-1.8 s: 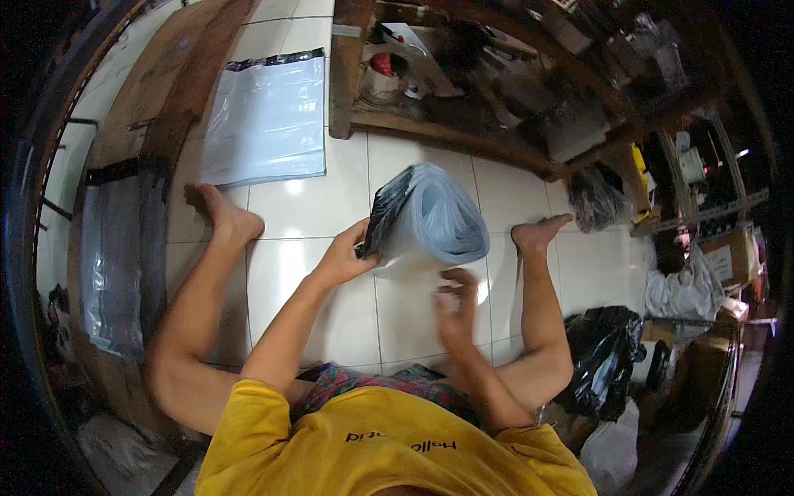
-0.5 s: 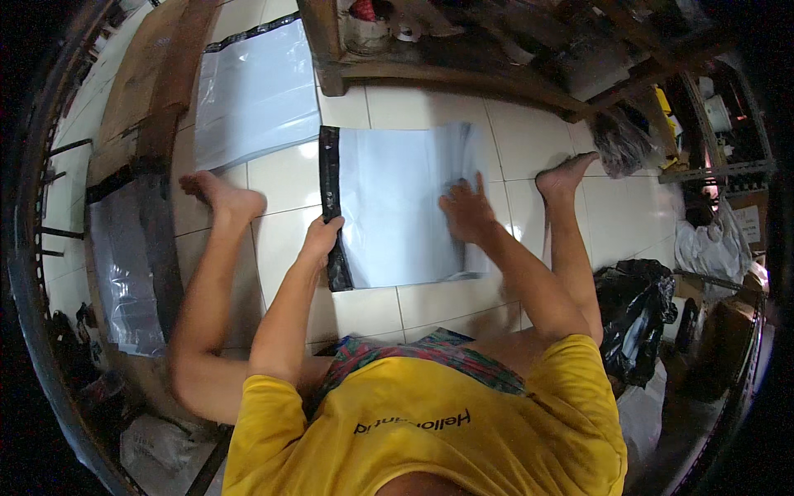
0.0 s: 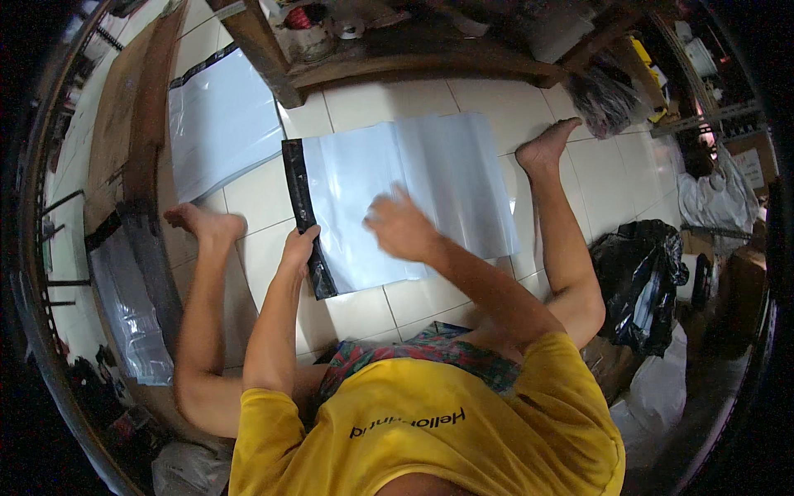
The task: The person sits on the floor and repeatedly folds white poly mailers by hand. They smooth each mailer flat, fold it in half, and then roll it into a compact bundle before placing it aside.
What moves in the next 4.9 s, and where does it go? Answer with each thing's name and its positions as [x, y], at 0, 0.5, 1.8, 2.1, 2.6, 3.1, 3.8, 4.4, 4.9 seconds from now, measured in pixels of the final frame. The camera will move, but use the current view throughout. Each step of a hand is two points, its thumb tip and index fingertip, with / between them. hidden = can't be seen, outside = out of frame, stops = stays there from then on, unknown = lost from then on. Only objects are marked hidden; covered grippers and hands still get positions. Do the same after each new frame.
left hand: [318, 226]/[320, 226] [321, 226]/[323, 226] [301, 225]/[285, 213] [306, 219]/[283, 204] [490, 191]/[491, 162] [484, 195]/[486, 160] [350, 244]/[328, 216] [445, 162]/[431, 129] unknown
right hand: [390, 229]/[382, 215] [488, 186]/[500, 177] [458, 224]/[469, 196] [454, 231]/[466, 198] [456, 240]/[464, 207] [459, 237]/[464, 205] [460, 204]/[465, 176] [433, 159]/[438, 125] [433, 154]/[441, 123]

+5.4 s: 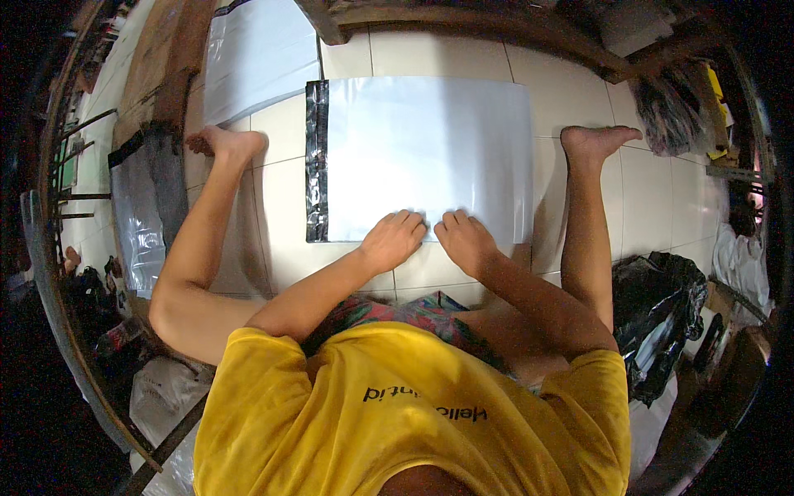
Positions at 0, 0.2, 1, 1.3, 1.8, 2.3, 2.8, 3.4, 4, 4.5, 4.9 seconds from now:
stack of white poly mailers with black edge: [419, 159] [420, 159] [421, 152] [421, 152] [420, 147] [421, 143] [418, 150] [416, 147] [407, 132] [412, 128] [398, 161]
left hand: [416, 246]/[418, 231] [415, 244]/[417, 228] [390, 229]/[393, 220] [368, 227]/[371, 219] [324, 194]/[324, 188] [325, 185]/[320, 167] [333, 184]/[330, 173] [382, 183]/[383, 166] [409, 153]/[414, 128] [422, 142]/[402, 121] [406, 145]/[389, 143]
right hand: [448, 239]/[447, 232] [448, 238]/[448, 231] [501, 234]/[497, 216] [522, 230]/[511, 213] [523, 186]/[526, 176] [501, 205]/[487, 180] [519, 177]/[526, 161] [493, 191]/[487, 161] [451, 149]/[459, 127] [443, 161]/[450, 130] [416, 218]/[423, 178]

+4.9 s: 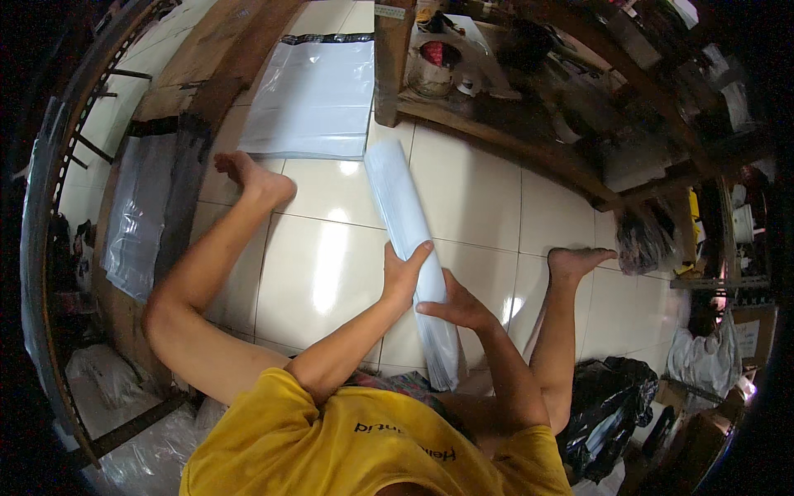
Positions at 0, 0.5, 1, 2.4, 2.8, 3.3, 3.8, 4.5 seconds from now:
stack of white poly mailers with black edge: [414, 252] [483, 230] [512, 168] [496, 237] [478, 237] [488, 218] [473, 221] [486, 228]
left hand: [430, 242]/[408, 233] [443, 268]/[425, 199] [434, 260]/[415, 208] [423, 275]/[418, 231] [421, 277]/[422, 229] [433, 273]/[419, 221] [434, 279]/[410, 223] [433, 277]/[417, 223]
right hand: [418, 305]/[428, 270] [427, 290]/[442, 227] [428, 217]/[460, 173] [442, 86]/[473, 41] [464, 131]/[490, 46] [433, 109]/[457, 35] [436, 87]/[489, 22] [404, 92]/[455, 36]

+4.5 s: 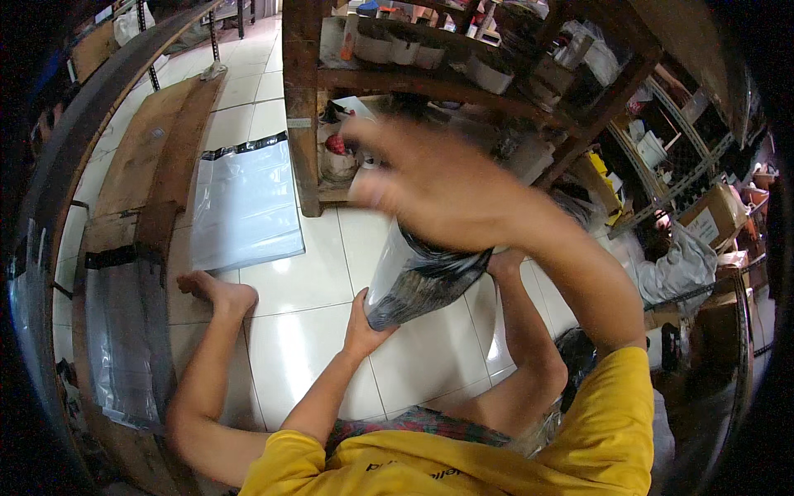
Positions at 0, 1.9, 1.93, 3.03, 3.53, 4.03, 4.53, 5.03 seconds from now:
right hand: [349, 205]/[359, 153] [386, 200]/[384, 150] [399, 182]/[392, 132] [445, 227]/[426, 198] [454, 290]/[429, 220] [463, 300]/[418, 218] [455, 279]/[450, 235] [453, 288]/[433, 205]

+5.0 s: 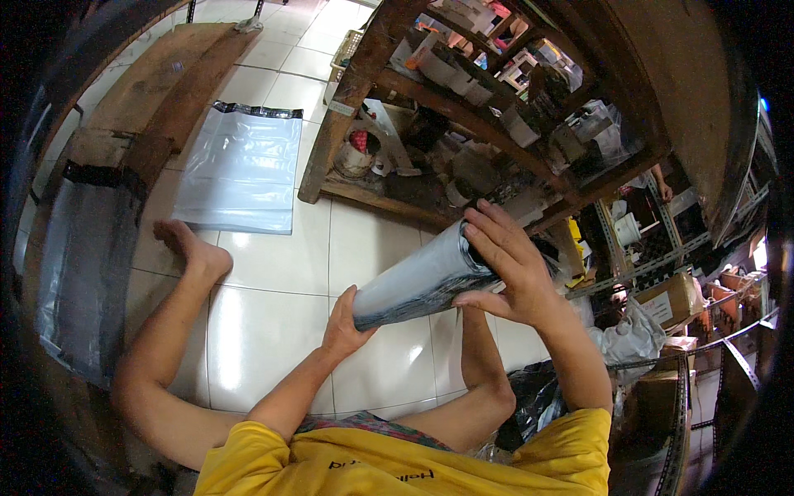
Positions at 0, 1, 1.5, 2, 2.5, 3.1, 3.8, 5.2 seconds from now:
stack of white poly mailers with black edge: [419, 278] [425, 285] [421, 292] [434, 281] [428, 280] [348, 329] [353, 327] [340, 327]
left hand: [378, 326]/[354, 285] [377, 327]/[355, 286] [377, 328]/[357, 285] [378, 325]/[355, 284] [374, 324]/[360, 287] [350, 348]/[332, 326] [359, 358]/[342, 339] [293, 328]/[269, 313]
right hand: [458, 304]/[468, 229] [458, 173]/[456, 143] [455, 194]/[451, 148] [472, 186]/[459, 142] [474, 194]/[463, 159] [359, 325]/[360, 314] [350, 385]/[357, 370] [399, 363]/[407, 354]

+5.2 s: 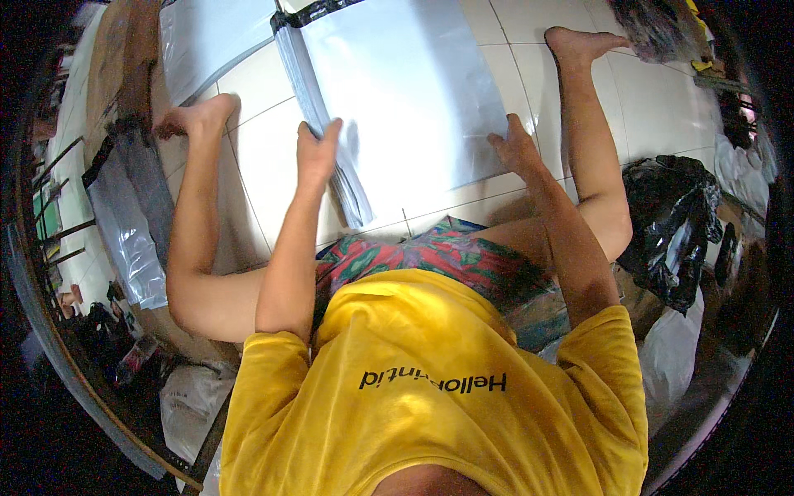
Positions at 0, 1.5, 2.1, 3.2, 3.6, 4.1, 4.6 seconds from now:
stack of white poly mailers with black edge: [395, 105] [405, 79] [404, 85] [401, 89] stops
left hand: [331, 129]/[306, 125] [501, 112]/[492, 123] [489, 123]/[489, 125] [483, 142]/[492, 137] [488, 144]/[496, 133] [482, 142]/[490, 136] [487, 137]/[489, 132]
right hand: [488, 137]/[500, 124] [486, 138]/[494, 116] [496, 154]/[494, 129] [496, 151]/[495, 130] [496, 150]/[496, 127] [502, 143]/[501, 122] [515, 137]/[519, 120]

